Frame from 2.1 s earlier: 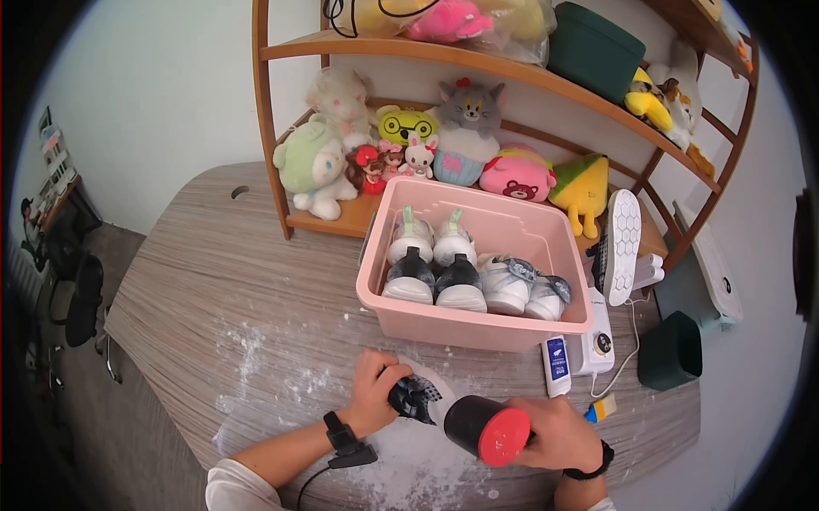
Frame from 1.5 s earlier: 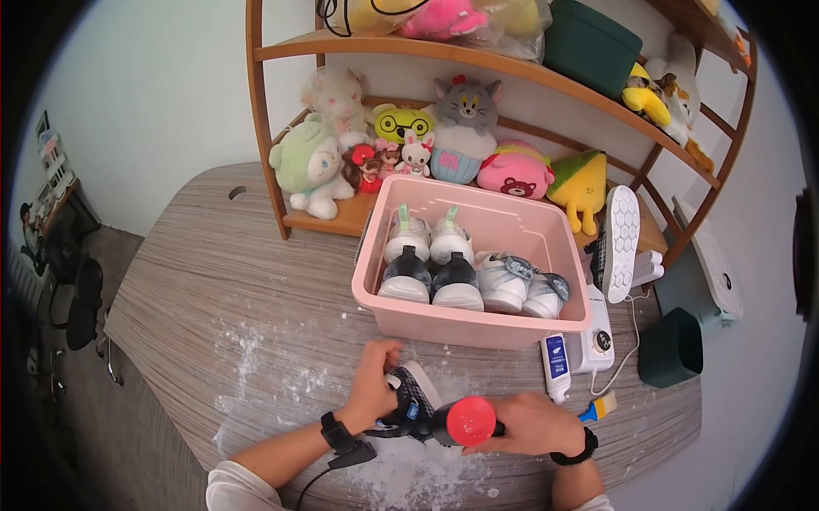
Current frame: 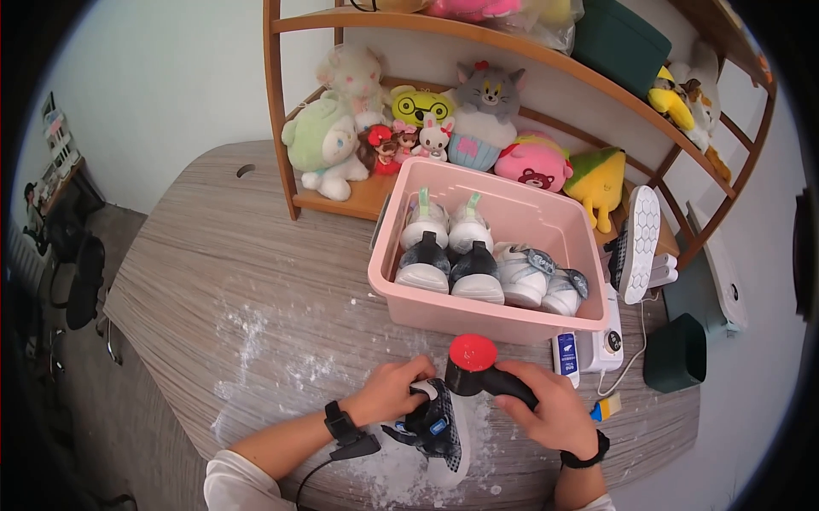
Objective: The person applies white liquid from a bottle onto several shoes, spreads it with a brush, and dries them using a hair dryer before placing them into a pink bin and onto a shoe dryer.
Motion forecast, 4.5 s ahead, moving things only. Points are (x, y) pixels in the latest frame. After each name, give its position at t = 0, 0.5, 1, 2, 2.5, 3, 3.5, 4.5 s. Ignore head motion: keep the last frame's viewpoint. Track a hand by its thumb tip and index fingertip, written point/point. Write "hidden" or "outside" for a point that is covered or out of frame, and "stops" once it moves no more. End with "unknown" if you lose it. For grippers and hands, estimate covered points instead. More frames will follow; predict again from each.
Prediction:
black and red hair dryer: (479, 369) (462, 356) (452, 361) (474, 381) (466, 364) (477, 359) (490, 382) (503, 381)
left hand: (425, 395)/(428, 374) (425, 393)/(424, 374) (422, 398)/(425, 384) (422, 397)/(423, 384) (426, 397)/(426, 379) (416, 378)/(414, 366) stops
right hand: (499, 404)/(502, 365) (479, 390)/(486, 358) (467, 399)/(472, 366) (486, 427)/(504, 389) (467, 402)/(468, 382) (471, 395)/(474, 387) (483, 417)/(487, 415) (502, 407)/(519, 389)

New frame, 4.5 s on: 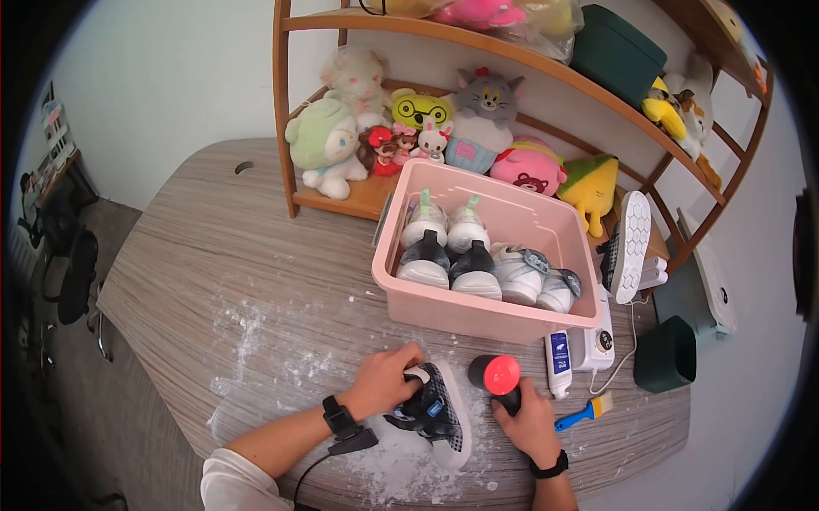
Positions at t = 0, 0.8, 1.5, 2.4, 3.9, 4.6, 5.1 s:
black and red hair dryer: (498, 378) (539, 368) (533, 374) stops
black checkered shoe with white sole: (435, 411) (434, 409) (431, 383) (669, 341) (662, 269) (661, 272) (657, 278)
left hand: (418, 377)/(418, 361) (418, 380)/(421, 360) (409, 353)/(410, 346) (438, 385)/(431, 379) stops
right hand: (498, 403)/(514, 386) (537, 395)/(555, 371) (535, 403)/(564, 366) (656, 347)/(693, 323) (651, 272)/(672, 271) (647, 278)/(661, 277) (613, 334)/(622, 329)

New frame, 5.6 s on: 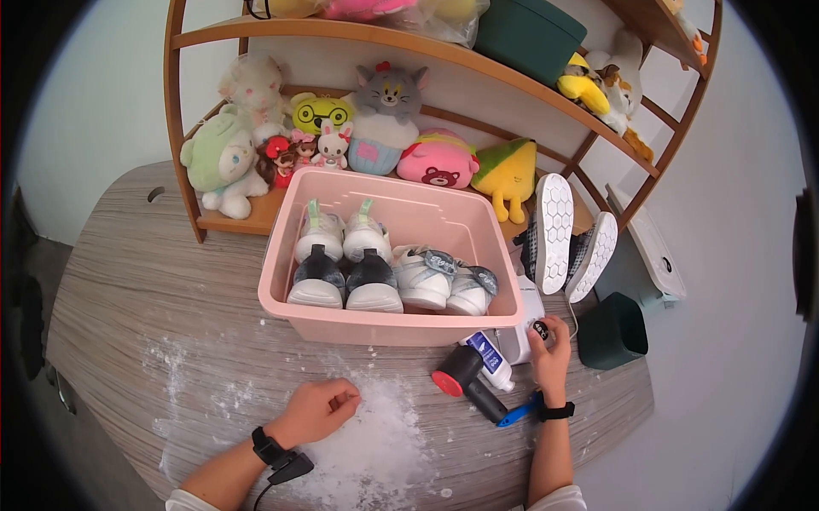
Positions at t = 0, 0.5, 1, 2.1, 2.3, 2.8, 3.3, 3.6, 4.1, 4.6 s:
left hand: (357, 403)/(354, 401) (357, 404)/(354, 401) (358, 405)/(354, 403) (358, 405)/(354, 403) (359, 405)/(354, 404) (358, 405)/(353, 403) (359, 403)/(347, 407) (359, 401)/(338, 411) (396, 401)/(384, 382) (553, 227)/(550, 189)
right hand: (532, 334)/(544, 323) (529, 333)/(544, 324) (527, 330)/(543, 327) (529, 327)/(545, 329) (528, 329)/(543, 328) (513, 334)/(534, 318) (516, 335)/(538, 321) (544, 325)/(563, 314) (597, 273)/(616, 266) (586, 276)/(600, 264)

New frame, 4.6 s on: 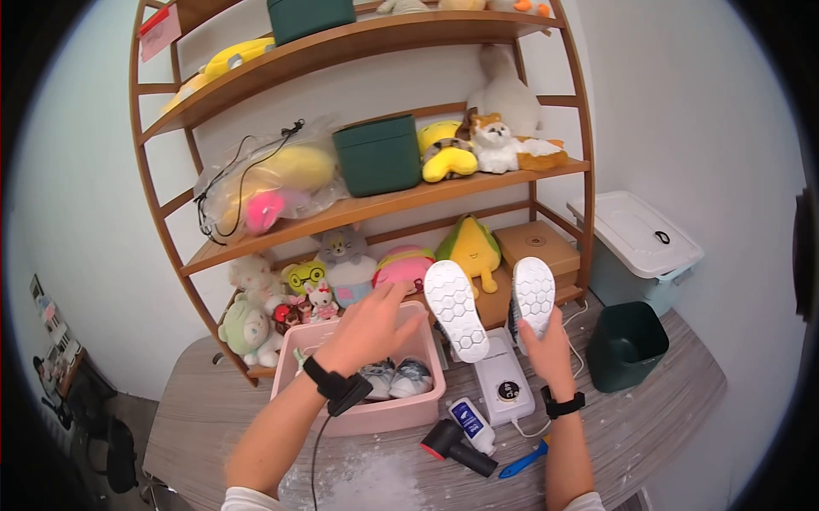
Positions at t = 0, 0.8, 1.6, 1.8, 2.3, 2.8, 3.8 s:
black checkered shoe with white sole: (532, 299) (542, 285) (500, 298) (500, 300) (506, 301) (456, 322) (380, 345)
black checkered shoe with white sole: (456, 312) (448, 304) (436, 302) (440, 305) (449, 313) (408, 348) (356, 347)
left hand: (419, 318)/(409, 289) (451, 302)/(452, 291) (425, 290)/(443, 276) unknown
right hand: (521, 325)/(545, 303) (524, 320)/(556, 294) (517, 334)/(515, 299) (532, 325)/(507, 299) (520, 340)/(504, 306) (469, 372)/(467, 328) (337, 333)/(368, 322)

